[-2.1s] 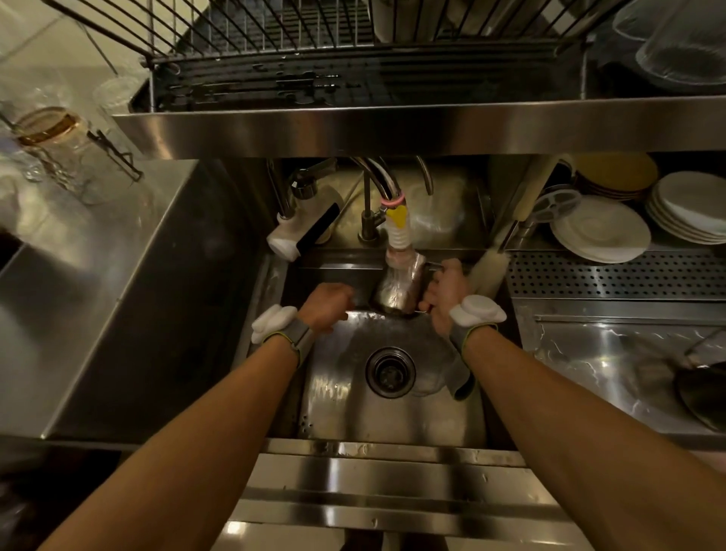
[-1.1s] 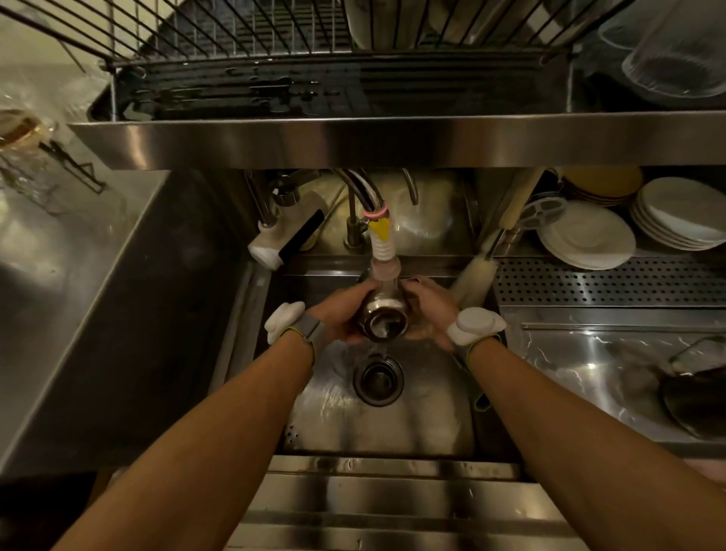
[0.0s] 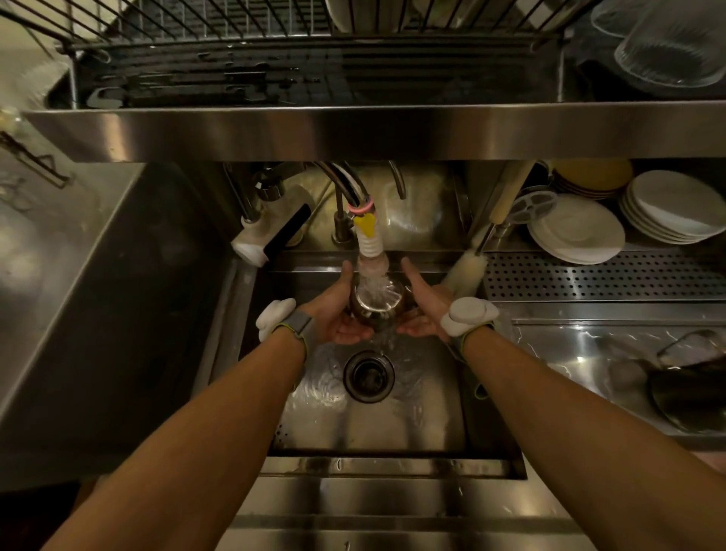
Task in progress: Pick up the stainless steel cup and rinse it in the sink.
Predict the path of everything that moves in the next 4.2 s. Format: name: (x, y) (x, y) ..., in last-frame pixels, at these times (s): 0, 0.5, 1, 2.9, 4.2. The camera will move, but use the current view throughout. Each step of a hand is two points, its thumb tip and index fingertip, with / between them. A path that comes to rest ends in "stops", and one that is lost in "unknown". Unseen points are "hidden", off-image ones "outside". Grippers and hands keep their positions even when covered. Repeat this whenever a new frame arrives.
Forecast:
stainless steel cup with handle: (380, 300) (386, 299) (377, 299) (375, 311) (373, 317)
left hand: (347, 262)/(373, 313) (353, 261)/(375, 309) (346, 259)/(367, 306) (307, 201)/(292, 172) (380, 309)/(382, 320)
right hand: (400, 258)/(399, 301) (401, 258)/(397, 294) (401, 252)/(393, 299) (388, 276)/(390, 280) (404, 283)/(393, 299)

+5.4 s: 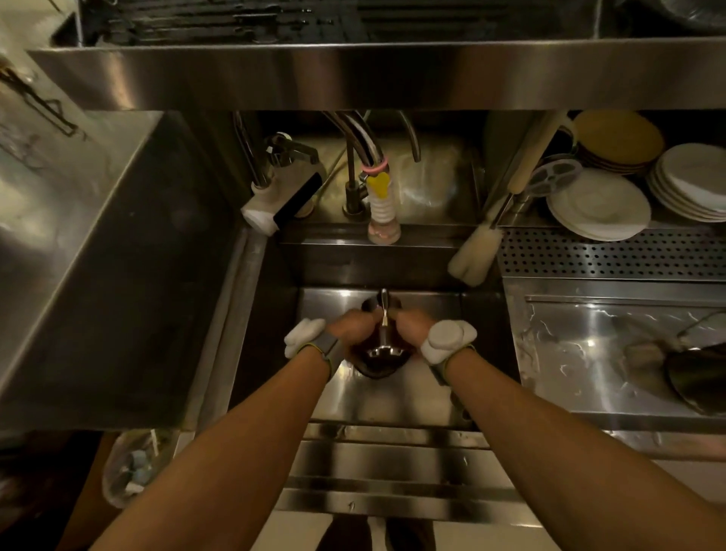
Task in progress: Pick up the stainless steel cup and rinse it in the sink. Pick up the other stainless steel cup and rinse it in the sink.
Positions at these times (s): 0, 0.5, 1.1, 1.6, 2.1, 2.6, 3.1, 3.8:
stainless steel cup with handle: (383, 332) (380, 333) (385, 336) (385, 301) (404, 307) (542, 290) (571, 327) (718, 321)
left hand: (386, 300)/(378, 323) (376, 283)/(364, 314) (378, 293)/(385, 314) (375, 269)/(390, 289) (402, 278)/(401, 294) (580, 251)/(543, 276) (614, 281)/(585, 315) outside
right hand: (384, 310)/(382, 316) (384, 294)/(382, 306) (383, 288)/(377, 308) (396, 267)/(394, 274) (411, 281)/(405, 296) (596, 252)/(567, 287) (626, 288)/(594, 311) outside

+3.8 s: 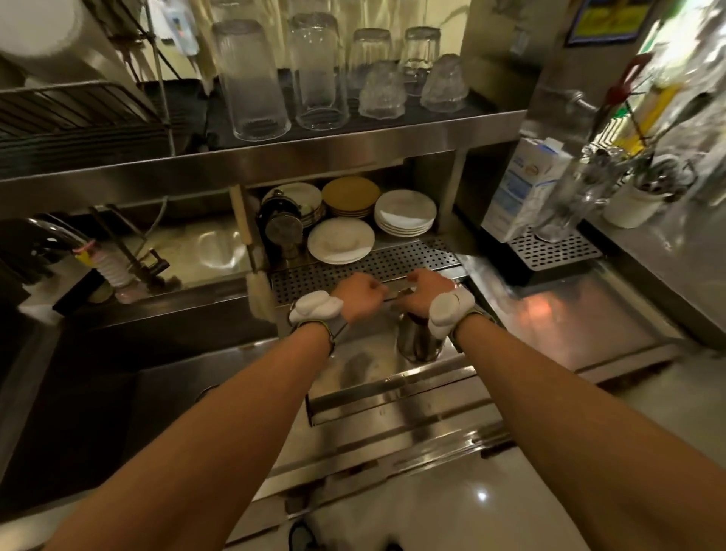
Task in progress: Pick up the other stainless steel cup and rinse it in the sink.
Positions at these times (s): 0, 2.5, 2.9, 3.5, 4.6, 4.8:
stainless steel cup with handle: (392, 295) (297, 305) stops
stainless steel cup with handle: (419, 336) (175, 317) (167, 318) (158, 317) (154, 312) (149, 311)
chrome faucet lever: hidden hidden hidden (51, 248) (32, 245) (32, 245)
right hand: (390, 301)/(409, 285) (131, 323)/(146, 280) (122, 322)/(140, 280) (110, 316)/(131, 278) (109, 305)/(118, 279) (109, 306)/(122, 275)

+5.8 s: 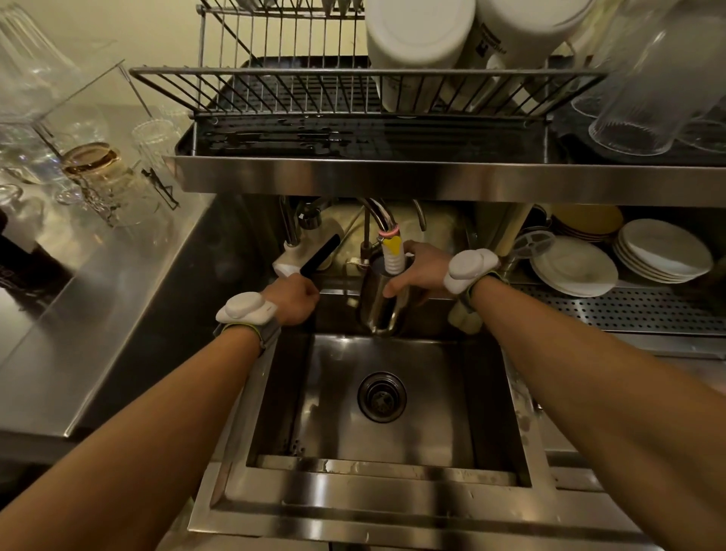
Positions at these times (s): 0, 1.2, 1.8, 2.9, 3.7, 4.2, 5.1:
stainless steel cup with handle: (383, 294) (387, 315) (362, 298) (392, 302) (396, 297) (387, 295) (395, 291)
left hand: (317, 294)/(321, 295) (375, 280)/(371, 299) (368, 278)/(352, 287) (372, 272)/(376, 287) (329, 268)/(327, 291) (331, 264)/(327, 288) (321, 266)/(319, 286)
right hand: (387, 295)/(388, 262) (394, 325)/(392, 285) (407, 322)/(412, 287) (396, 319)/(402, 274) (384, 302)/(391, 269) (387, 299)/(388, 267) (393, 294)/(390, 259)

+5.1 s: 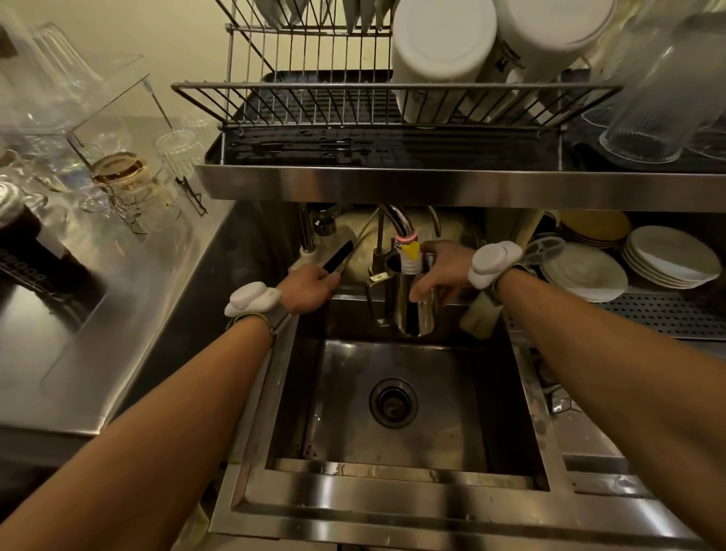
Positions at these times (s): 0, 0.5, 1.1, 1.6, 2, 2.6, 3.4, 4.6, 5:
stainless steel cup with handle: (410, 295) (406, 298) (401, 314) (368, 302) (357, 299) (394, 318) (418, 299) (402, 296) (409, 304)
left hand: (336, 271)/(333, 290) (341, 269)/(336, 291) (391, 292)/(391, 306) (376, 291)/(361, 298) (386, 288)/(368, 292) (385, 296)/(382, 308) (357, 290)/(351, 290) (350, 270)/(343, 287) (360, 259)/(360, 285)
right hand: (408, 298)/(404, 264) (408, 300)/(404, 268) (411, 324)/(417, 278) (423, 324)/(423, 287) (427, 326)/(434, 288) (423, 328)/(430, 281) (406, 299)/(412, 263) (398, 295)/(404, 271) (400, 298)/(407, 279)

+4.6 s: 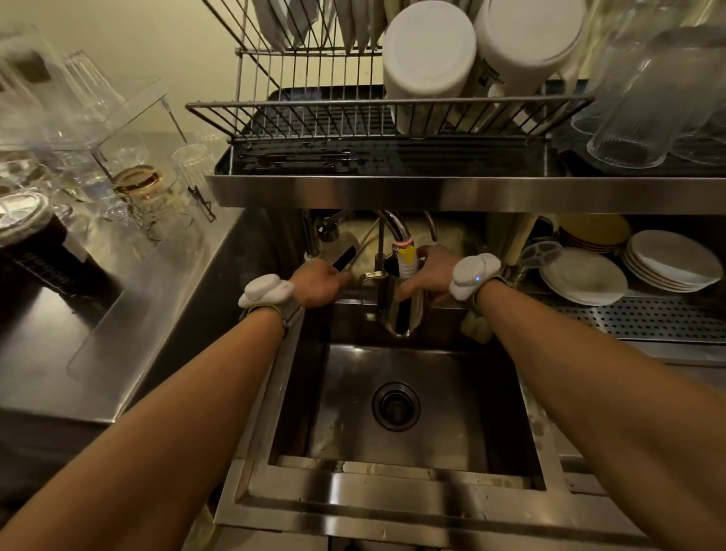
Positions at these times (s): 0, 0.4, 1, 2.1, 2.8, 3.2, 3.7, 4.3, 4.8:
stainless steel cup with handle: (400, 299) (407, 306) (418, 302) (371, 306) (363, 298) (397, 326) (357, 296) (351, 293) (404, 331)
left hand: (350, 273)/(344, 291) (359, 263)/(359, 288) (365, 262)/(359, 291) (387, 301)/(372, 298) (385, 296)/(371, 292) (386, 301)/(376, 315) (387, 294)/(376, 292) (391, 294)/(378, 296) (380, 293)/(377, 312)
right hand: (396, 297)/(402, 275) (398, 300)/(406, 283) (403, 297)/(410, 276) (426, 327)/(431, 298) (428, 328)/(434, 303) (423, 335)/(432, 302) (431, 334)/(438, 304) (429, 336)/(434, 312) (408, 339)/(414, 322)

